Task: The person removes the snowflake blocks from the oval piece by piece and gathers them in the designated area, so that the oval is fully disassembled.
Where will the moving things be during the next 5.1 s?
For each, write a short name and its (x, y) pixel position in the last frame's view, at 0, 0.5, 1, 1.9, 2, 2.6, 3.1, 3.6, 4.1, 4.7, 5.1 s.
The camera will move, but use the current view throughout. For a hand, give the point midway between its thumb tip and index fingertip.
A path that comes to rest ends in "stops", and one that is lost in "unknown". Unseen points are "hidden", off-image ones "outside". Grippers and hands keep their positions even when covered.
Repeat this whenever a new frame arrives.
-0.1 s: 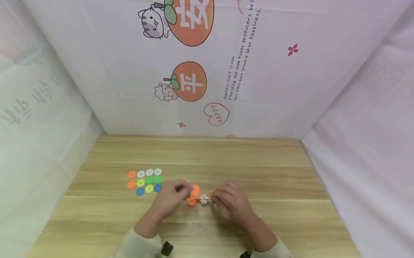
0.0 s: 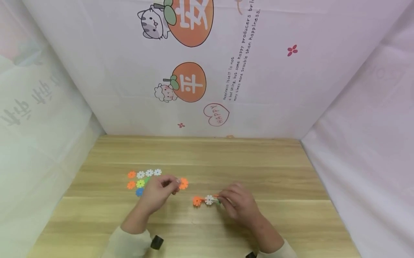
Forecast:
orange snowflake block: (183, 184) (171, 182) (159, 184) (139, 186) (137, 188) (130, 192) stops
left hand: (187, 186) (173, 184) (161, 184) (140, 185) (138, 186) (130, 192) (129, 193) (129, 192) (134, 187) (154, 185) (171, 186)

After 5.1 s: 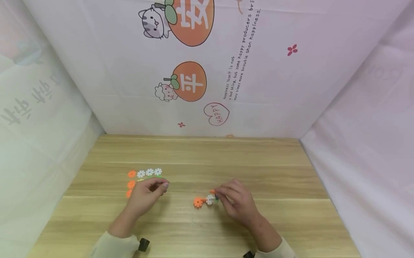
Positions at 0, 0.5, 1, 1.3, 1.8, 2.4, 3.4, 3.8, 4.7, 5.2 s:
orange snowflake block: (212, 191) (210, 193) (207, 193) (204, 194) (204, 194) (202, 193) (201, 193) stops
left hand: (172, 185) (188, 187) (203, 193) (206, 196) (207, 197) (204, 195) (202, 195) stops
right hand: (219, 193) (217, 194) (214, 195) (212, 196) (210, 197) (209, 195) stops

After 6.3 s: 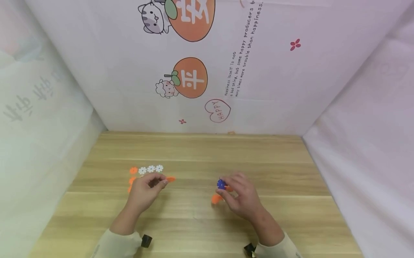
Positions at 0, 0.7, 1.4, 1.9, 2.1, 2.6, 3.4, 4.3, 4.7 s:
chain of interlocked snowflake blocks: (219, 196) (219, 198) (218, 199) (216, 199) (216, 200) (213, 201) (209, 198) (207, 201) (207, 201)
orange snowflake block: (170, 179) (164, 190) (161, 194) stops
dark blue snowflake block: (221, 184) (221, 185) (220, 186) (218, 187) (218, 188) (216, 190) (212, 192) (208, 195) (206, 195)
orange snowflake block: (228, 188) (229, 190) (228, 191) (226, 192) (226, 192) (224, 193) (218, 194) (213, 196) (212, 197)
left hand: (172, 182) (165, 189) (161, 194) (161, 193) (161, 193) (168, 187) (195, 191) (210, 197) (209, 198)
right hand: (221, 185) (222, 186) (221, 188) (219, 189) (219, 189) (216, 191) (212, 193) (208, 196) (207, 197)

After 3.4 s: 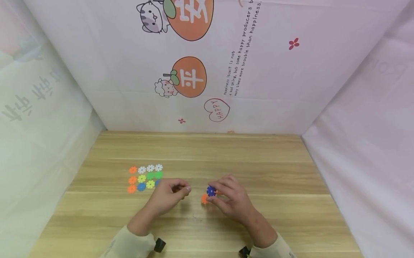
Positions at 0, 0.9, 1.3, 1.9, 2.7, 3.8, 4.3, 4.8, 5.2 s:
dark blue snowflake block: (211, 191) (207, 194) (206, 194) (200, 189) (193, 185) (160, 181) (155, 186) (151, 192) (150, 193)
orange snowflake block: (217, 193) (212, 195) (211, 196) (207, 192) (208, 191) (217, 186) stops
left hand: (194, 190) (209, 196) (208, 197) (202, 193) (192, 188) (162, 182) (156, 188) (153, 192) (152, 193)
right hand: (211, 192) (207, 195) (206, 196) (209, 192) (216, 192) (222, 188) stops

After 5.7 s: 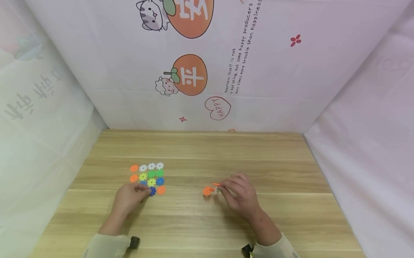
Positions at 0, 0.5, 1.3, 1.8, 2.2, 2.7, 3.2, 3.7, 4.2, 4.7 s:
chain of interlocked snowflake blocks: (213, 191) (212, 190) (212, 192) (210, 193) (207, 195) stops
orange snowflake block: (217, 184) (217, 185) (215, 184) (212, 186) (209, 186) (206, 188) (202, 190) stops
left hand: (153, 192) (153, 191) (160, 187) (171, 186) (184, 187) (201, 190) (205, 192) (203, 191) stops
right hand: (223, 187) (221, 187) (220, 186) (217, 186) (215, 187) (212, 189) (209, 191) (208, 191) stops

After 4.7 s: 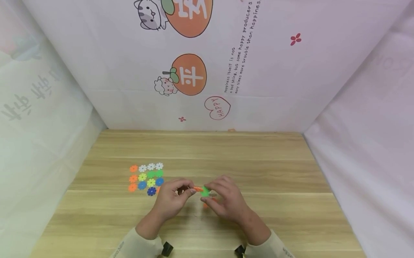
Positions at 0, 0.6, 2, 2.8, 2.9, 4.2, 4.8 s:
orange snowflake block: (199, 189) (173, 174) (145, 184) (141, 192) (141, 193) (141, 193) hidden
left hand: (200, 190) (178, 177) (146, 183) (140, 192) (141, 193) (140, 190) (151, 188)

